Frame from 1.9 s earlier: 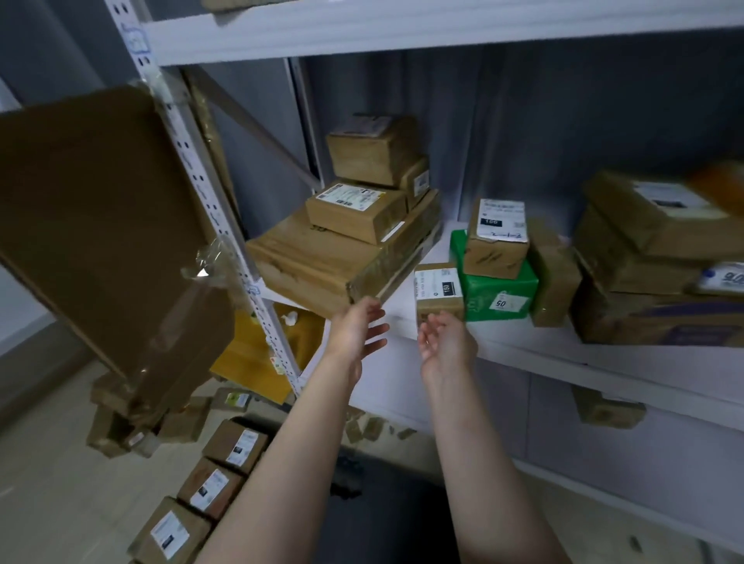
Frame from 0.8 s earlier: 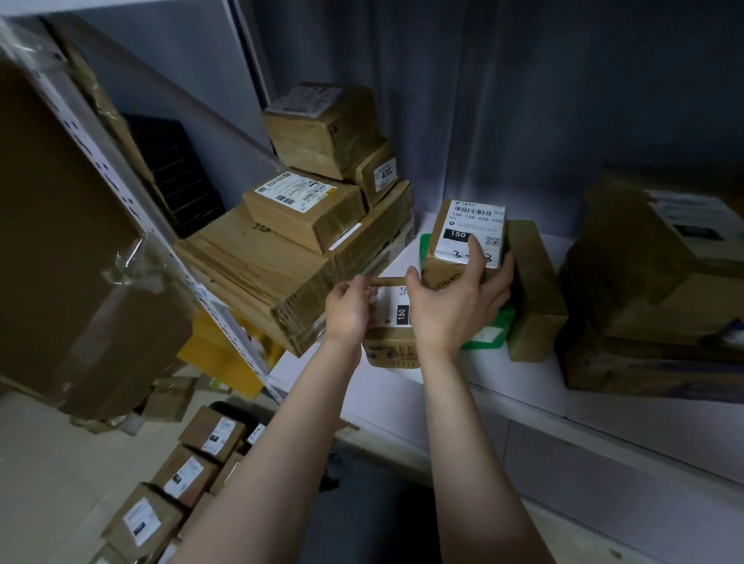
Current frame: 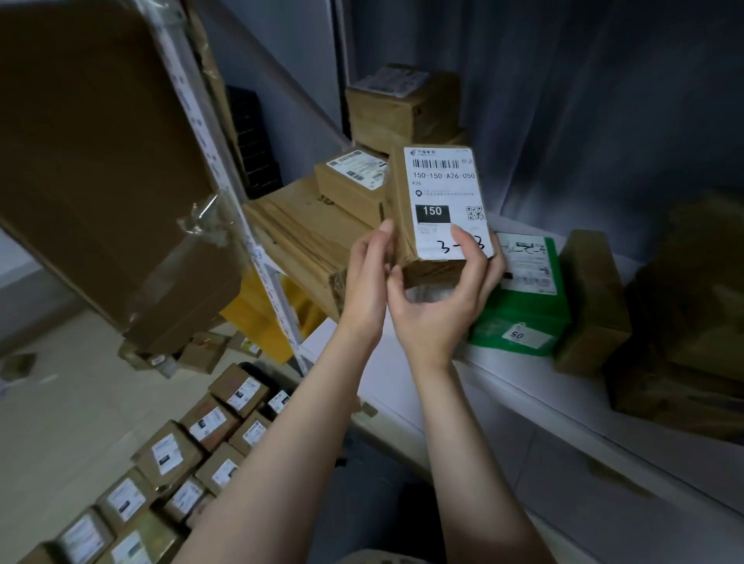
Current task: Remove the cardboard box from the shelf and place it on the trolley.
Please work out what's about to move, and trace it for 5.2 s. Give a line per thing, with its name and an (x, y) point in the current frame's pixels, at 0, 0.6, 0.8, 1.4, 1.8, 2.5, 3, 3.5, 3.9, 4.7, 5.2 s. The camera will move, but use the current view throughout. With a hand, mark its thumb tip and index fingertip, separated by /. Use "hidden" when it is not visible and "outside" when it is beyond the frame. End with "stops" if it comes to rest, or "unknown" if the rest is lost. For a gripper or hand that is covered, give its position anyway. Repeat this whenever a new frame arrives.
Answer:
small brown box marked 3-1-3: (437, 213) (104, 351) outside outside outside outside outside outside stops
left hand: (394, 219)/(398, 235) (40, 393)/(83, 381) outside outside outside outside outside outside outside (157, 458)/(157, 479) (318, 351)/(331, 350)
right hand: (402, 269)/(449, 233) (96, 422)/(138, 361) outside/(37, 438) outside outside outside outside outside outside (169, 457)/(148, 465) (320, 360)/(303, 360)

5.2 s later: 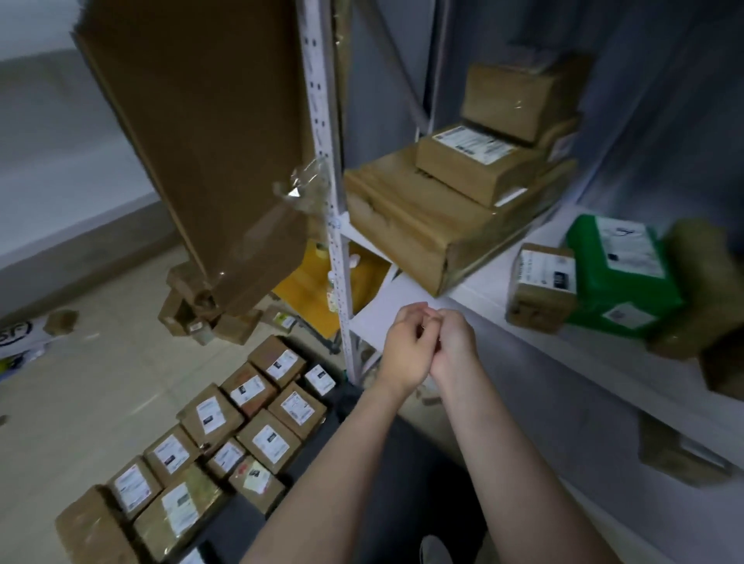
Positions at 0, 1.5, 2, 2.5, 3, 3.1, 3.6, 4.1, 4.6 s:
green box with white label: (622, 273) (659, 265) (662, 266) (665, 264) (702, 227) (716, 209) (710, 163) (495, 212) (208, 364)
left hand: (433, 314)/(438, 315) (633, 283)/(593, 262) (632, 272)/(592, 272) (646, 261)/(601, 241) (650, 240)/(618, 220) (658, 227)/(623, 206) (652, 201)/(594, 186) (475, 232)/(416, 240) (217, 370)/(195, 384)
right hand: (429, 323)/(417, 321) (641, 292)/(654, 287) (647, 289)/(645, 292) (651, 293)/(652, 281) (671, 268)/(686, 251) (681, 255)/(700, 237) (681, 229)/(689, 208) (516, 261)/(514, 242) (292, 357)/(304, 341)

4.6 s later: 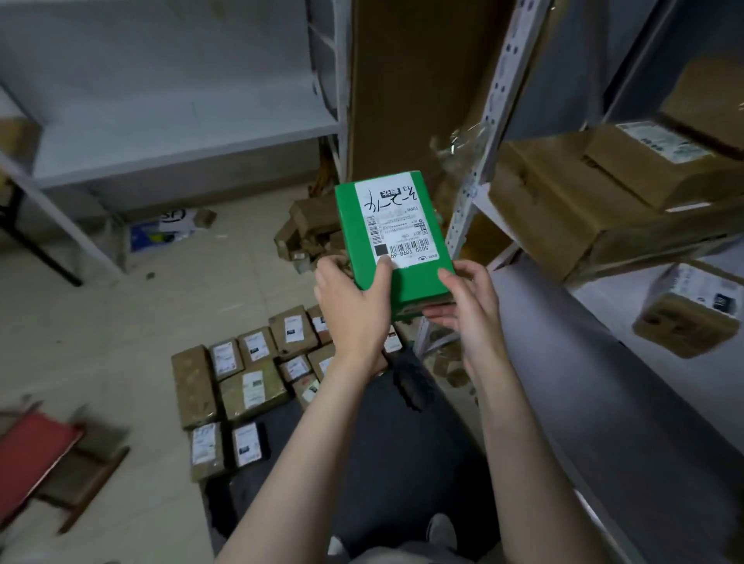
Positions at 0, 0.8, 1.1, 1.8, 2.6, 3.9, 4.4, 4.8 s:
green box with white label: (395, 241) (237, 391) (236, 419) (268, 428) (285, 434) (269, 420) (269, 420) hidden
left hand: (385, 255)/(355, 265) (229, 402)/(207, 423) (236, 426)/(216, 450) (271, 430)/(255, 448) (292, 442)/(277, 445) (299, 353)/(293, 355) (388, 332)/(376, 334) (531, 287)/(504, 275)
right hand: (438, 271)/(445, 266) (270, 387)/(272, 385) (268, 418)/(269, 415) (298, 430)/(297, 426) (299, 444)/(298, 444) (292, 357)/(290, 350) (378, 333)/(382, 321) (516, 291)/(527, 276)

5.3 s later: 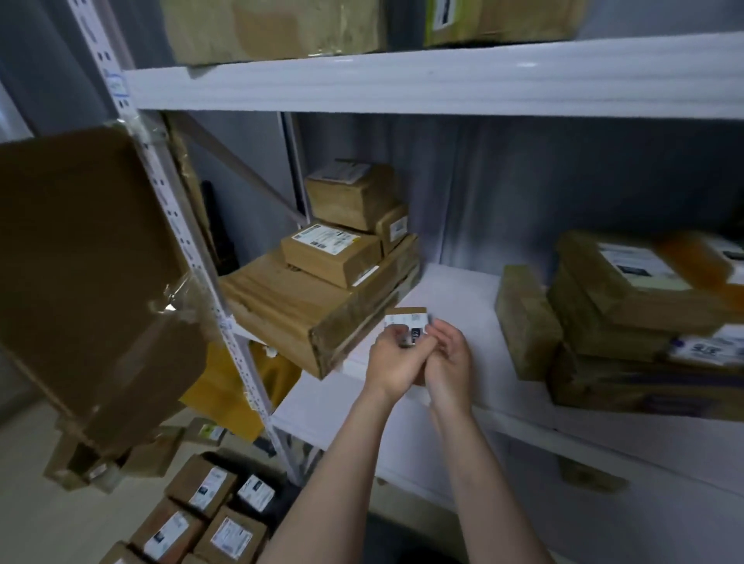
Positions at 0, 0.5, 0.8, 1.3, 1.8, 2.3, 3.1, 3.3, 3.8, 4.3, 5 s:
flat brown box labeled 220: (637, 279) (637, 279) (637, 279) (614, 268) (599, 267) (604, 283) (448, 283) (343, 328) (215, 470) (207, 533) (308, 535)
left hand: (436, 334)/(412, 328) (561, 270)/(553, 266) (570, 253)/(574, 261) (616, 265)/(573, 265) (592, 257)/(592, 270) (608, 271)/(592, 282) (435, 284)/(433, 281) (322, 333)/(331, 326) (182, 495)/(184, 490) (174, 563)/(175, 553) outside
right hand: (424, 342)/(429, 323) (576, 279)/(589, 252) (602, 243)/(611, 222) (667, 275)/(675, 263) (656, 293)/(674, 282) (681, 296)/(719, 304) (504, 297)/(517, 292) (398, 331)/(403, 327) (274, 460)/(275, 458) (254, 532)/(261, 528) (330, 542)/(333, 551)

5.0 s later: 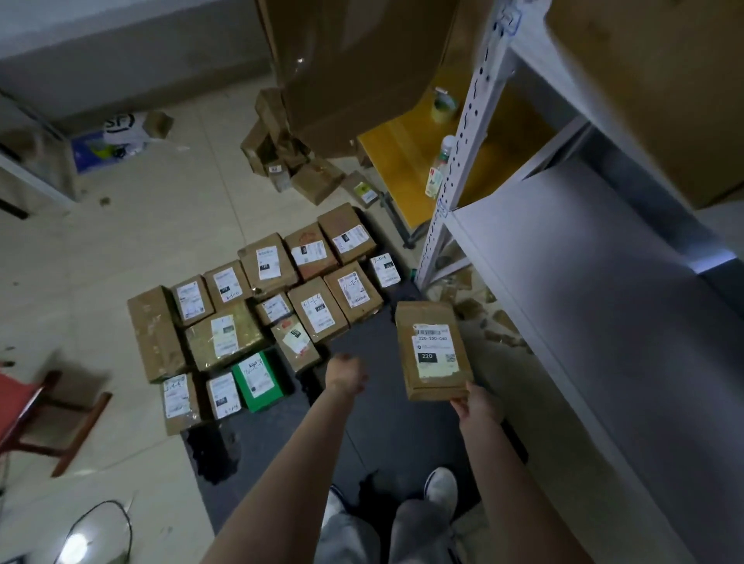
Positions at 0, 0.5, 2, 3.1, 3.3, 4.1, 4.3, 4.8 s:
flat brown box labeled 220: (434, 350) (434, 337) (407, 324) (405, 320) stops
left hand: (359, 364)/(355, 360) (374, 338)/(373, 336) (390, 320)/(390, 321) (404, 314)/(401, 313) (405, 314)/(402, 313) (394, 318)/(392, 322) (392, 316)/(390, 316) (387, 316)/(385, 316)
right hand: (462, 381)/(457, 387) (461, 353)/(460, 354) (426, 318)/(426, 318) (409, 319)/(408, 324) (410, 320)/(406, 328) (407, 323)/(410, 325) stops

